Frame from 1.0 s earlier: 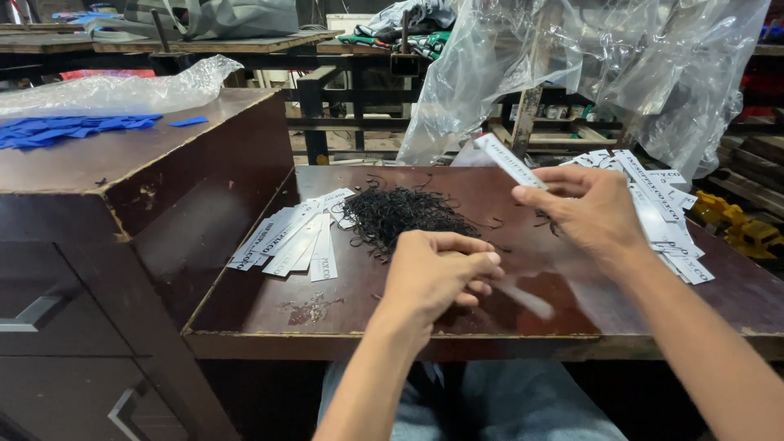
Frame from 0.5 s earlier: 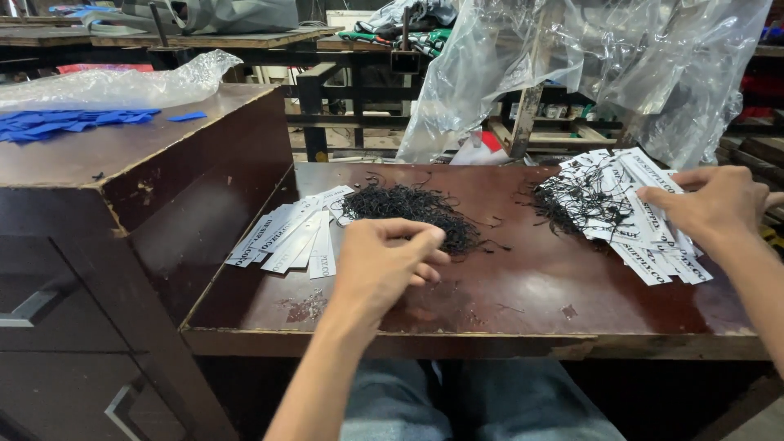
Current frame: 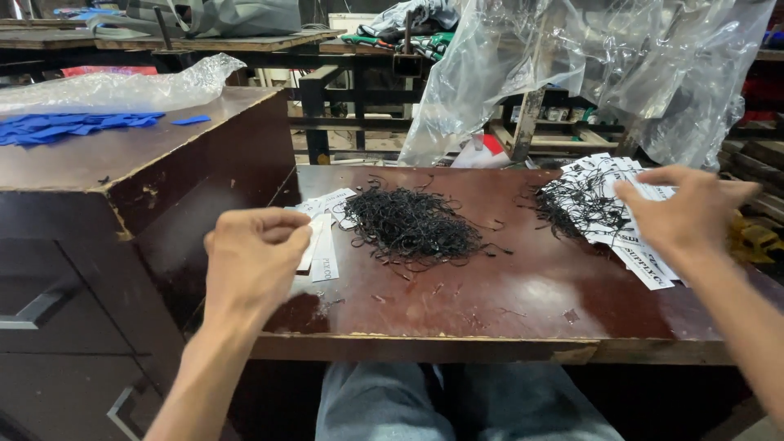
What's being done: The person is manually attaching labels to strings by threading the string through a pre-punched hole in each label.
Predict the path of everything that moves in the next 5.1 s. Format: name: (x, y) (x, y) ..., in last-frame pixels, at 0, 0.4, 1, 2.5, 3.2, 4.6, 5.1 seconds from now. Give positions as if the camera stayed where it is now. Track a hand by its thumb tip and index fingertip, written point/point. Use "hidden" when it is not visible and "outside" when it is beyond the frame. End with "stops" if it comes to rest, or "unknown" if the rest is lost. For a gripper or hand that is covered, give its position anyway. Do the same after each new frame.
white printed label: hidden hidden hidden (400, 213) (418, 265) (437, 277) (445, 279)
left hand: (309, 229)/(313, 218) (302, 228)/(295, 214) (280, 212)/(293, 228) (400, 211)/(361, 197) (433, 239)/(428, 213) (420, 243)/(427, 223) (430, 250)/(433, 237)
right hand: (614, 185)/(641, 183) (462, 246)/(454, 240) (403, 273)/(409, 277) (443, 229)/(443, 221) (447, 230)/(441, 221) (443, 227)/(430, 226) (437, 232)/(426, 233)

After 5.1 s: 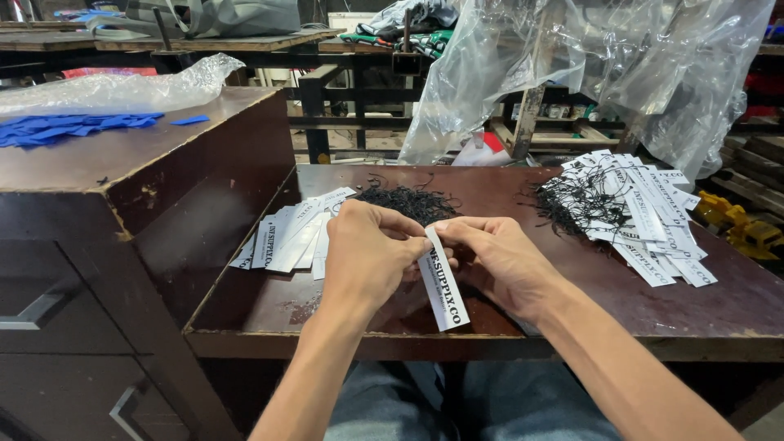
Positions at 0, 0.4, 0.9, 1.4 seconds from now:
white printed label: (443, 278) (445, 281) (406, 246) (423, 220)
short black string: (429, 233) (427, 234) (378, 215) (384, 203)
left hand: (428, 249)/(431, 235) (419, 248)/(424, 236) (373, 221)/(377, 209) (371, 208)/(380, 202)
right hand: (435, 230)/(424, 231) (428, 231)/(420, 228) (401, 288)/(416, 252) (433, 249)/(445, 227)

